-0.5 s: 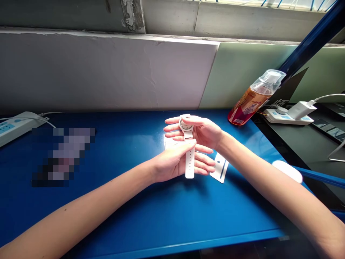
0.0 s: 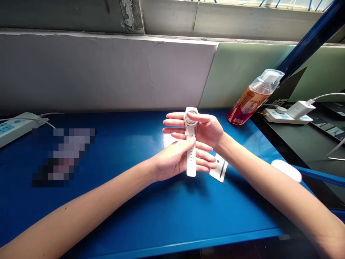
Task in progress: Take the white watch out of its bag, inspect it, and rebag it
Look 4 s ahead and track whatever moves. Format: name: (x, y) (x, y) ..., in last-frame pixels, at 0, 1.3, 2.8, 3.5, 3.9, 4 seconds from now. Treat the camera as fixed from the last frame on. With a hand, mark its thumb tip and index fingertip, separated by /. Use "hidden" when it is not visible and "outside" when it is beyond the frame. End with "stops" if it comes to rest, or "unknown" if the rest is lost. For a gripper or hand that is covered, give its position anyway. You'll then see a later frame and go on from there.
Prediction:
left hand: (196, 138)/(213, 152) (196, 140)/(209, 152) (196, 145)/(210, 155) (196, 144)/(208, 152) stops
right hand: (185, 116)/(170, 116) (189, 104)/(171, 116) (189, 106)/(169, 120) stops

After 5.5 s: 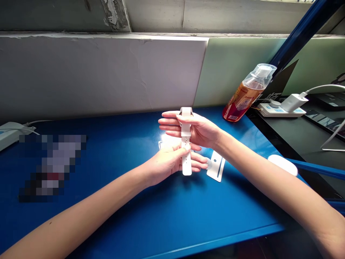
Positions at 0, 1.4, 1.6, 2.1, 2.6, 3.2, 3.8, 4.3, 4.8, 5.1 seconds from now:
white wristwatch: (186, 129) (185, 130) (184, 130) (185, 131) (185, 130) (184, 130) (185, 129) (191, 134) (199, 108) (183, 119)
left hand: (195, 146)/(204, 151) (191, 146)/(201, 149) (191, 148)/(202, 151) (194, 148)/(204, 153) (193, 147)/(202, 152) (192, 147)/(202, 151) (195, 147)/(203, 153) (199, 148)/(208, 161) (167, 126)/(190, 135) (180, 121)/(194, 125)
right hand: (175, 118)/(163, 115) (181, 107)/(164, 117) (180, 107)/(164, 119) (182, 105)/(163, 118) (185, 102)/(163, 117) (187, 99)/(162, 119) (185, 107)/(168, 108) (189, 96)/(184, 117) (208, 82)/(195, 85) (183, 101)/(176, 110)

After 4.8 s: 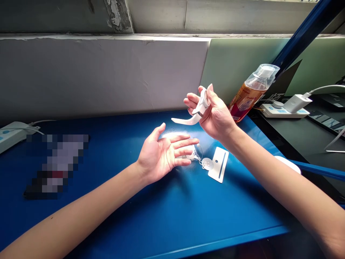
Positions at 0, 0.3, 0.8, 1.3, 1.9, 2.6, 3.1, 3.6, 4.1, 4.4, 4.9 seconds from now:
white wristwatch: (201, 108) (185, 119) (186, 135) (189, 133) (190, 137) (191, 136) (193, 137) (183, 128) (193, 144) (198, 141) (197, 143)
left hand: (169, 126)/(192, 135) (182, 121)/(196, 125) (202, 147)/(209, 153) (198, 146)/(206, 148) (204, 150)/(209, 154) (202, 150)/(210, 159) (204, 152)/(211, 161) (180, 140)/(182, 145) (189, 153)/(189, 136) (187, 162)/(188, 145) (180, 161)/(181, 145)
right hand: (210, 82)/(197, 85) (185, 101)/(178, 110) (181, 121)/(172, 120) (183, 117)/(172, 115) (189, 95)/(163, 119) (192, 92)/(162, 115) (194, 88)/(163, 115) (200, 121)/(192, 127) (199, 141)/(196, 141) (206, 137)/(202, 137) (201, 137)/(204, 139)

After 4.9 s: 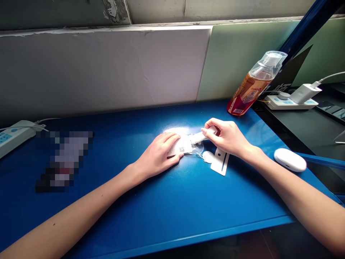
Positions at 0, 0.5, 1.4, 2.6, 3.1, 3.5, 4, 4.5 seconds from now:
white wristwatch: (198, 137) (193, 140) (193, 140) (192, 142) (190, 142) (190, 141) hidden hidden
right hand: (203, 131)/(206, 133) (200, 135)/(199, 134) (200, 142)/(196, 140) (199, 146)/(195, 140) (195, 145)/(193, 140) (198, 143)/(198, 144) (197, 149)/(188, 145) (198, 142)/(192, 140)

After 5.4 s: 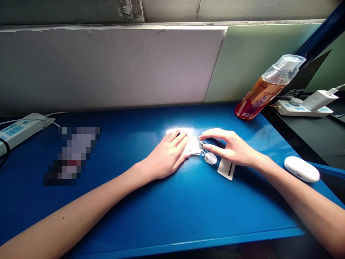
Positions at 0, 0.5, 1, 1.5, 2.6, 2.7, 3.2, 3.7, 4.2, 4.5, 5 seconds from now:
left hand: (191, 156)/(191, 139) (190, 156)/(192, 140) (190, 157)/(192, 140) (190, 157)/(191, 140) (190, 157)/(191, 141) (190, 158)/(191, 141) (190, 157)/(191, 141) (191, 159)/(192, 140) (190, 159)/(191, 138) (189, 160)/(182, 134) (182, 161)/(180, 132)
right hand: (205, 147)/(198, 140) (204, 155)/(196, 142) (203, 149)/(199, 148) (202, 148)/(196, 145) (199, 158)/(193, 144) (198, 159)/(193, 144) (191, 169)/(192, 142) (195, 160)/(192, 145) (201, 154)/(194, 138) (200, 155)/(194, 139) (206, 153)/(200, 138)

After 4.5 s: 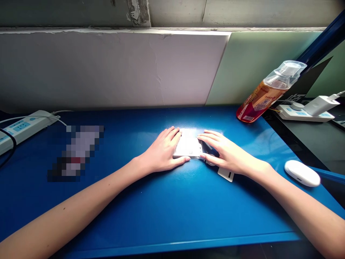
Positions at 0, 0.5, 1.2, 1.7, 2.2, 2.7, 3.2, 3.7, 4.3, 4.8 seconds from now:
white wristwatch: hidden hidden hidden hidden hidden (205, 143) (200, 152) (195, 146) stops
clear plastic bag with white label and round tag: (189, 145) (192, 144) (191, 144) (192, 141) (196, 140) (203, 145) (200, 156) (195, 149) stops
left hand: (191, 161)/(184, 135) (183, 161)/(182, 133) (187, 162)/(185, 131) (183, 147)/(189, 135) (182, 147)/(190, 132) (194, 158)/(200, 132) (195, 175)/(196, 137) (193, 163)/(191, 139) (190, 173)/(189, 134) (191, 173)/(190, 137)
right hand: (201, 156)/(195, 140) (207, 155)/(201, 139) (205, 159)/(202, 136) (209, 144)/(201, 135) (214, 141)/(207, 138) (216, 136)/(214, 138) (206, 139)/(204, 138) (202, 160)/(198, 134) (204, 167)/(200, 132) (206, 172)/(199, 134)

